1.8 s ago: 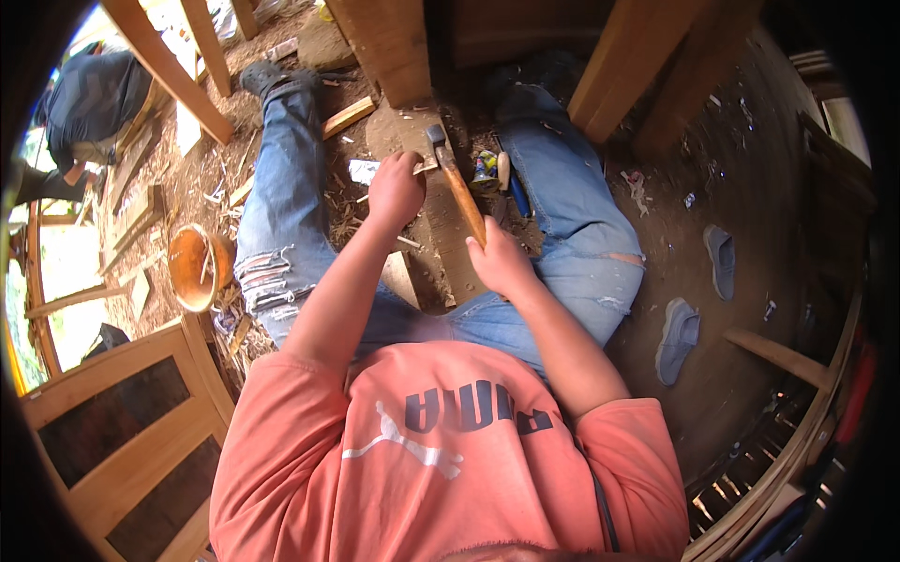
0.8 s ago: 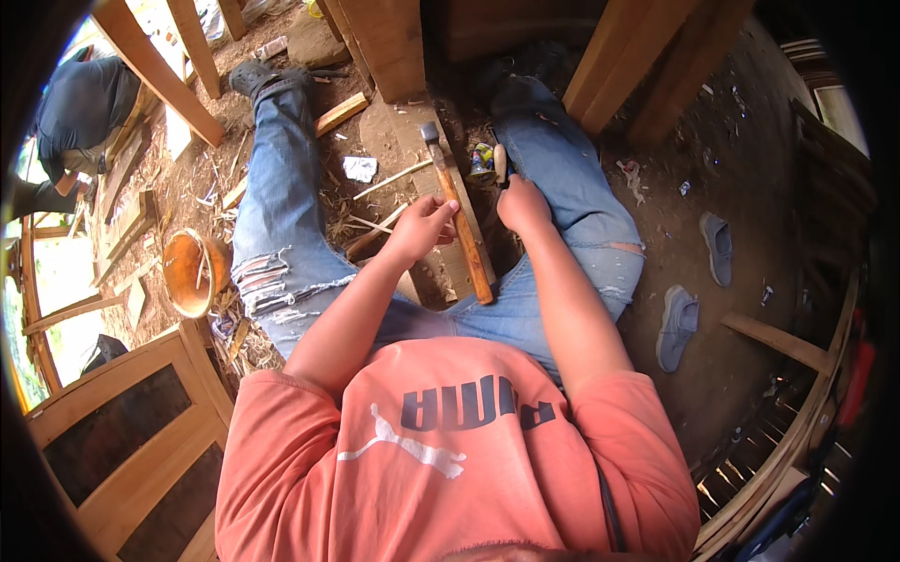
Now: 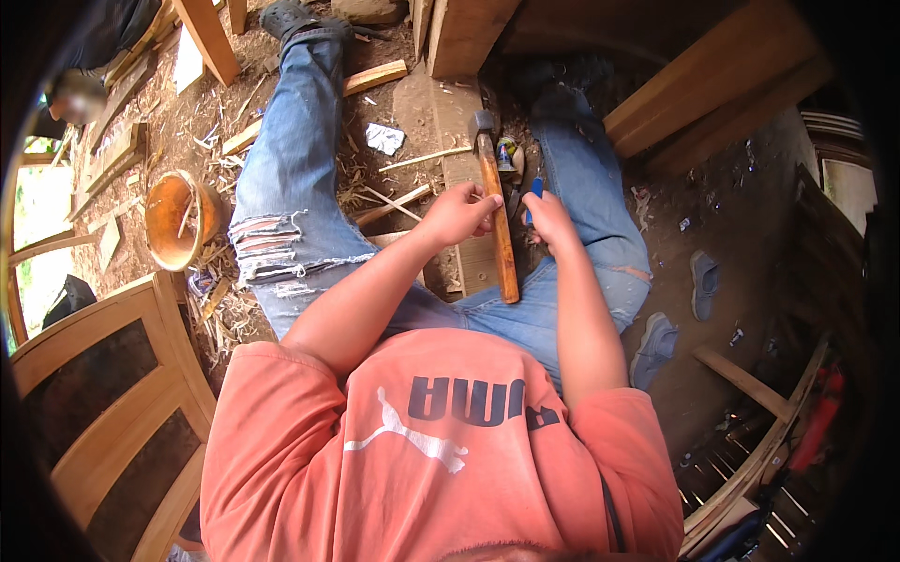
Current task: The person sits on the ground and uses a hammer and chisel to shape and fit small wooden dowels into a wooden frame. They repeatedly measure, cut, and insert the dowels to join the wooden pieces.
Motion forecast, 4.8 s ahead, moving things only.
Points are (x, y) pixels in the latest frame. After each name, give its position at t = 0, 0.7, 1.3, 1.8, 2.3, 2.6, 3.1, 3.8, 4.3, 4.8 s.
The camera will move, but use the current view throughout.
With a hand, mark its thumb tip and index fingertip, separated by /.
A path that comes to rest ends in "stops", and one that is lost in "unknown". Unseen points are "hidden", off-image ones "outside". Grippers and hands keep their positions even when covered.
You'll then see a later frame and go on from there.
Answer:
hatchet with wooden handle: (495, 204) (500, 201) (511, 198) (504, 199) (498, 197) (499, 193) (501, 197) (509, 191) (540, 190) (506, 193)
blue-handled chisel: (533, 204) (485, 240) (474, 204) (446, 214) (438, 210) (409, 151) (410, 161) (395, 147) (427, 129) (437, 132)
long thin pale wooden stick: (426, 157) (426, 157) (426, 157) (426, 157) (426, 157) (426, 186) (409, 214) (427, 184) (451, 140) (446, 146)
left hand: (499, 200)/(489, 204) (504, 196)/(496, 201) (474, 213)/(458, 195) (435, 235)/(426, 214) (417, 233)/(415, 222) (406, 186)/(393, 176) (397, 177)/(393, 172) (392, 178)/(381, 171) (423, 153)/(409, 148) (427, 152)/(417, 143)
right hand: (525, 197)/(525, 210) (507, 209)/(500, 216) (501, 213)/(496, 207) (493, 211)/(491, 207) (489, 209)/(496, 211) (490, 208)/(495, 210) (492, 207)/(496, 208) (502, 200)/(502, 200) (526, 209)/(521, 193) (498, 219)/(498, 214)

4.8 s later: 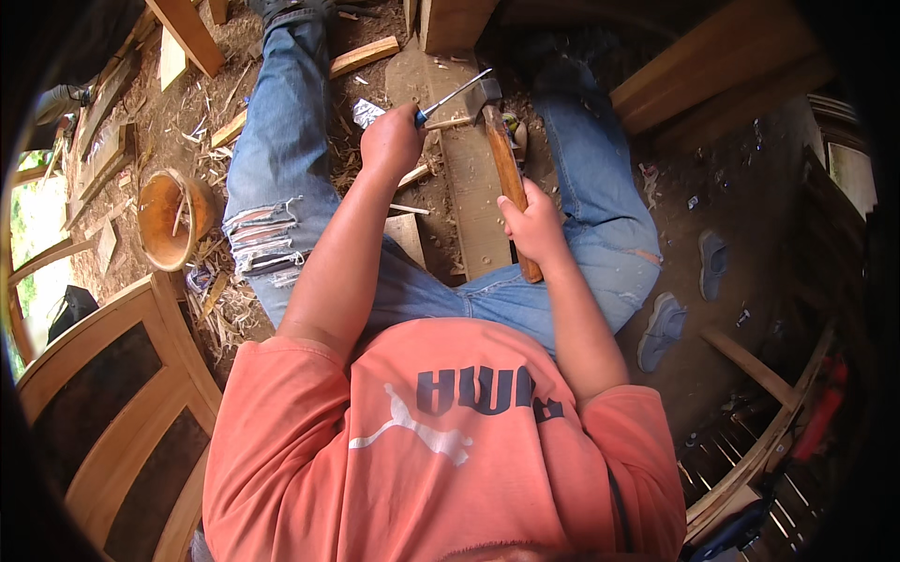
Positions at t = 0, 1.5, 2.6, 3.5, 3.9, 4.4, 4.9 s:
hatchet with wooden handle: (508, 171) (490, 172) (490, 164) stops
blue-handled chisel: (432, 110) (444, 132) (461, 90) (473, 81) (469, 82) (445, 86) (445, 85)
long thin pale wooden stick: (443, 124) (414, 119) stops
left hand: (423, 131)/(412, 122) (444, 153)/(441, 120) (466, 98)/(456, 85) (478, 96)/(462, 80) (478, 96)/(458, 83) (468, 86)/(448, 79) (457, 88)/(450, 78)
right hand: (500, 199)/(500, 193) (487, 191)/(493, 183) stops

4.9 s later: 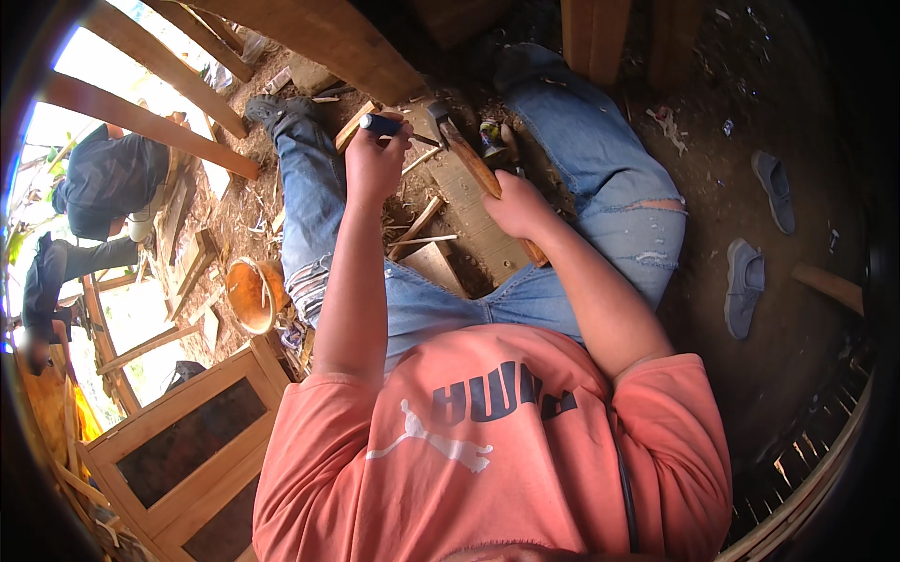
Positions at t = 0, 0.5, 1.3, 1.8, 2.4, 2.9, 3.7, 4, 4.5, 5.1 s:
hatchet with wooden handle: (482, 174) (483, 174) (497, 157) (517, 122) (499, 130) (536, 39) (496, 128) (487, 116) (483, 72) (484, 134)
blue-handled chisel: (399, 131) (400, 132) (403, 125) (427, 112) (437, 109) (441, 105) (441, 114) stops
left hand: (408, 129)/(402, 123) (412, 130)/(397, 129) (422, 127)/(405, 131) (439, 122)/(422, 120) (448, 121)/(432, 117) (452, 119)/(437, 113) (454, 131)/(444, 119) stops
right hand: (484, 195)/(492, 185) (483, 195)/(492, 186) (496, 186)/(500, 178) (536, 168)/(553, 148) (522, 169)/(533, 138) (509, 131)/(523, 89) (515, 166)/(528, 140) (510, 156)/(523, 123) (496, 141)/(510, 110) (511, 168)/(523, 142)

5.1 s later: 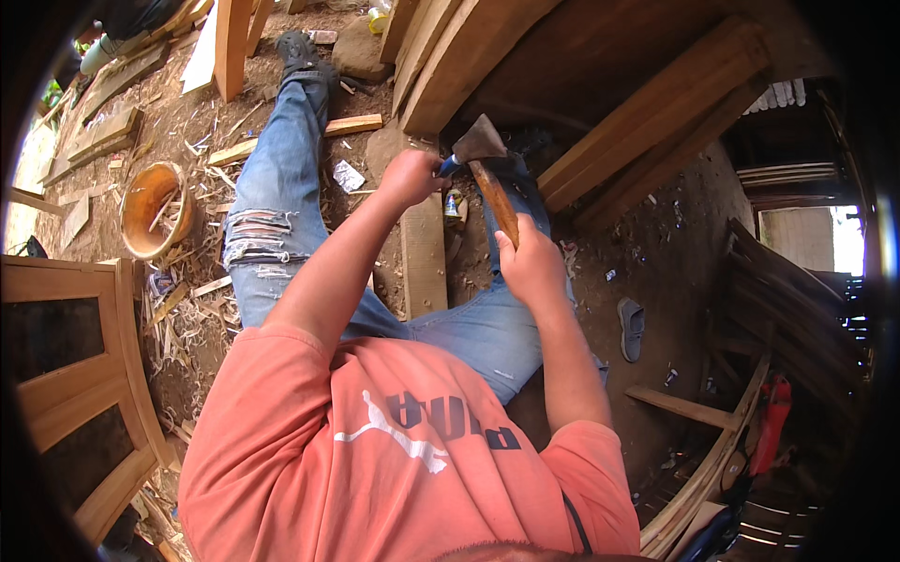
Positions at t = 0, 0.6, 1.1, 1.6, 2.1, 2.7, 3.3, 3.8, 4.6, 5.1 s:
hatchet with wooden handle: (496, 201) (520, 194) (496, 235) (470, 249) (468, 250) (461, 250) (484, 256) (516, 254) (483, 246) (473, 248)
blue-handled chisel: (444, 167) (447, 169) (445, 171) (429, 181) (431, 182) (407, 187) (376, 110) (285, 152) (345, 160) (362, 171)
left hand: (445, 185)/(442, 171) (445, 188)/(443, 175) (441, 188)/(440, 179) (435, 194)/(429, 188) (432, 194)/(429, 189) (415, 200)/(415, 187) (388, 115)/(383, 107) (276, 145)/(277, 140) (345, 155)/(341, 150) (367, 171)/(363, 161)
right hand: (503, 232)/(517, 220) (511, 230)/(525, 220) (491, 234)/(485, 238) (466, 245)/(461, 255) (463, 245)/(459, 255) (456, 244)/(452, 254) (481, 248)/(473, 253) (517, 242)/(508, 243) (477, 251)/(473, 255) (467, 254)/(462, 257)

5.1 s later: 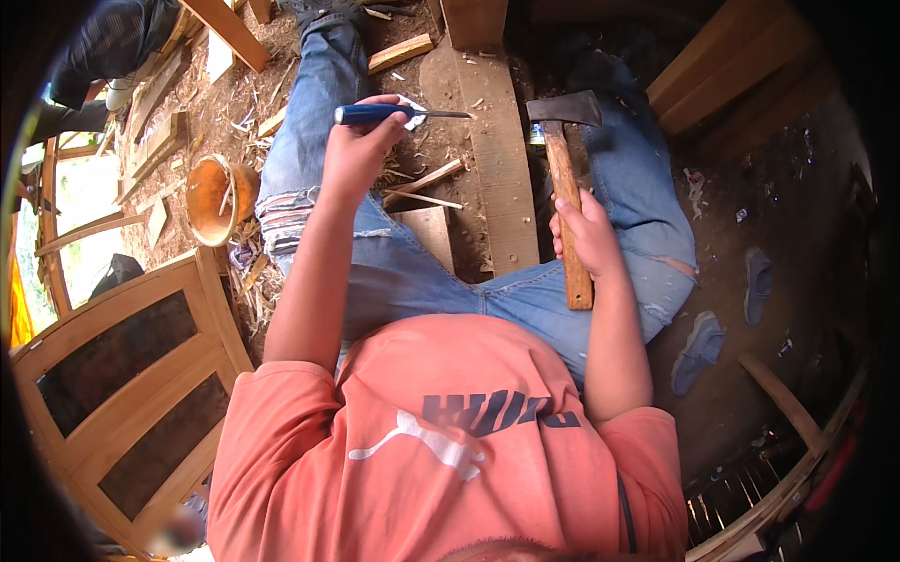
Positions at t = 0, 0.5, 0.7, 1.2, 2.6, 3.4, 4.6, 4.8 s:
hatchet with wooden handle: (567, 190) (530, 162) (532, 155) (555, 145) (545, 132) (540, 115) stops
blue-handled chisel: (398, 114) (448, 117) (456, 104) (434, 78) (158, 392) (204, 415) (180, 407) (187, 410)
left hand: (402, 114)/(399, 100) (463, 123)/(455, 108) (469, 116)/(459, 105) (448, 83)/(437, 83) (133, 394)/(134, 391) (185, 420)/(190, 421) (153, 411)/(154, 407) (162, 414)/(161, 409)
right hand: (558, 199)/(554, 202) (531, 195)/(545, 178) (536, 185)/(548, 171) (556, 174)/(572, 161) (546, 163)/(545, 152) (548, 153)/(549, 144) (533, 149)/(534, 139) (531, 148)/(532, 138)

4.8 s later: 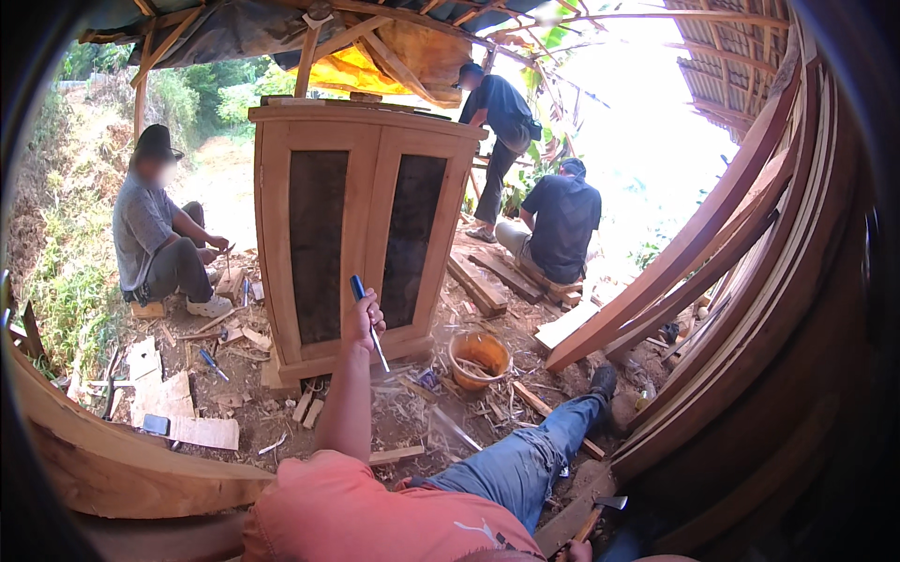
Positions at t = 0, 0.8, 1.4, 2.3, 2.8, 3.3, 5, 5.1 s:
blue-handled chisel: (368, 319) (366, 329) (355, 337) (465, 300) (467, 360) (482, 378) (537, 433) (541, 431)
left hand: (374, 291)/(373, 290) (369, 301)/(366, 305) (361, 308)/(357, 316) (480, 289)/(477, 287) (480, 353)/(479, 352) (490, 387)/(489, 387) (540, 425)/(544, 437) (543, 424)/(545, 436)
right hand: (568, 536)/(572, 534) (571, 544)/(575, 541) (566, 548)/(569, 546) (551, 560)/(556, 557) (556, 560)/(557, 561) (551, 547)/(554, 550) (605, 516)/(614, 520) (606, 523)/(618, 525)

